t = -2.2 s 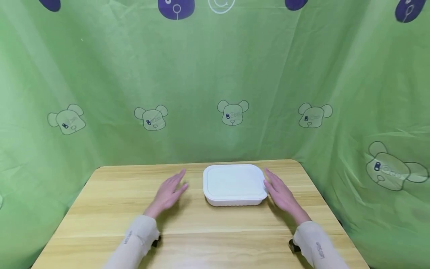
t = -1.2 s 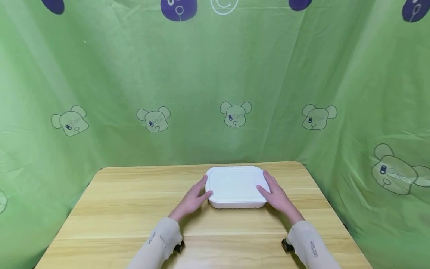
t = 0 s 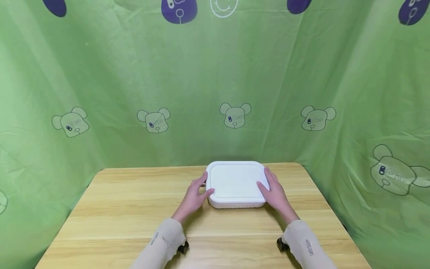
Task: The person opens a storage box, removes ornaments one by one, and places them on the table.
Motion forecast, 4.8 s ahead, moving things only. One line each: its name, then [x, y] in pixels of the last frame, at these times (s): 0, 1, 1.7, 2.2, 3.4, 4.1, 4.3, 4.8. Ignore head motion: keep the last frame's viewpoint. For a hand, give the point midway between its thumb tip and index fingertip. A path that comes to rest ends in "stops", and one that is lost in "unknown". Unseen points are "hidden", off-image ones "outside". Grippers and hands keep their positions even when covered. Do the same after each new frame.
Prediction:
white plastic box lid: [237, 181] [244, 201] [249, 232] [248, 238] stops
left hand: [221, 179] [221, 194] [223, 221] [223, 229] [221, 227] stops
right hand: [272, 173] [283, 188] [287, 212] [284, 219] [280, 219] stops

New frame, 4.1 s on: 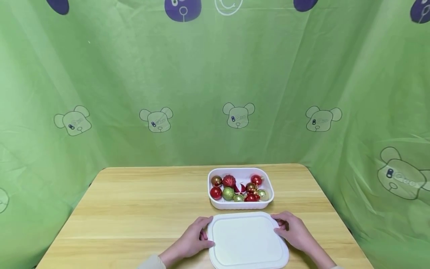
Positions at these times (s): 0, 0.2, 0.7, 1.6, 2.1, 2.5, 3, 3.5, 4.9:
shiny red ball ornament: [216, 193] [216, 193] [216, 193] [216, 193] [216, 193] [216, 193] [218, 192] [219, 192] [221, 185]
left hand: [224, 227] [225, 226] [225, 226] [217, 202] [227, 183] [231, 184] [234, 186] [234, 189] [237, 180]
right hand: [283, 221] [283, 221] [283, 221] [288, 193] [281, 183] stops

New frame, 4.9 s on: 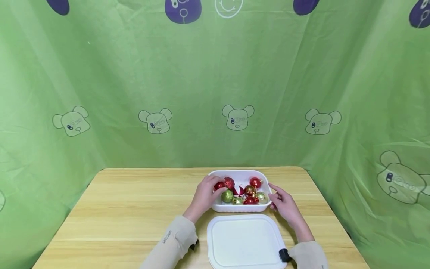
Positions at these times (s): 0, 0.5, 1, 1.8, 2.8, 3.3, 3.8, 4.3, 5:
shiny red ball ornament: [219, 187] [210, 181] [197, 179] [195, 187] [196, 188] stops
left hand: [236, 183] [226, 177] [213, 174] [211, 183] [213, 185] [213, 184] [218, 179] [233, 185] [240, 193]

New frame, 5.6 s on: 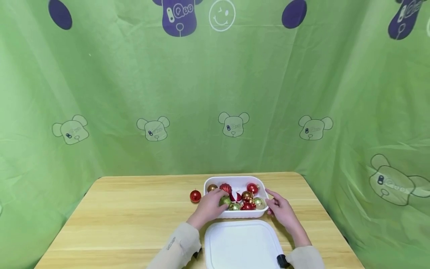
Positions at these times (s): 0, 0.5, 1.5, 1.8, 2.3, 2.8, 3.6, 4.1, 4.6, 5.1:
green glitter ball ornament: [225, 202] [225, 202] [224, 200] [222, 197] [215, 195] [199, 192] [179, 191] [180, 196] [181, 198] [185, 201]
left hand: [238, 198] [239, 201] [239, 196] [237, 194] [230, 191] [213, 188] [194, 188] [194, 191] stops

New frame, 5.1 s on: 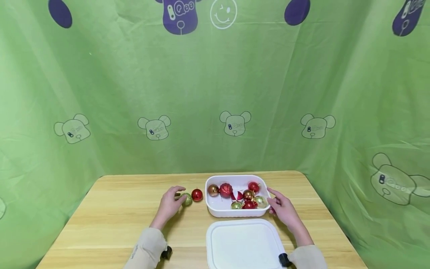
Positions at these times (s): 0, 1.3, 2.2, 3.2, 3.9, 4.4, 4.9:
shiny gold ball ornament: [236, 205] [236, 205] [236, 205] [236, 205] [234, 203] [233, 198] [232, 197]
left hand: [197, 191] [217, 189] [243, 197] [249, 204] [249, 203] [248, 199] [248, 196]

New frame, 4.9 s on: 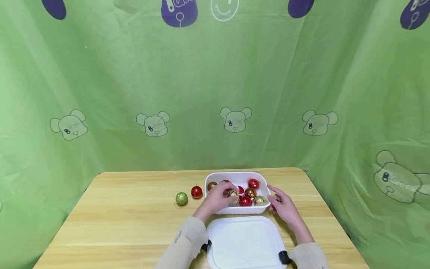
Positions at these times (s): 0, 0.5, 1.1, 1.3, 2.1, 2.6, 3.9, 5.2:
green glitter ball ornament: [181, 199] [181, 199] [181, 199] [181, 199] [181, 199] [181, 199] [186, 191] [188, 197]
shiny gold ball ornament: [232, 194] [229, 189] [217, 187] [211, 187] [176, 191] [171, 197] [175, 196] [185, 185]
left hand: [248, 193] [244, 188] [231, 185] [223, 184] [190, 188] [186, 194] [191, 193] [190, 189]

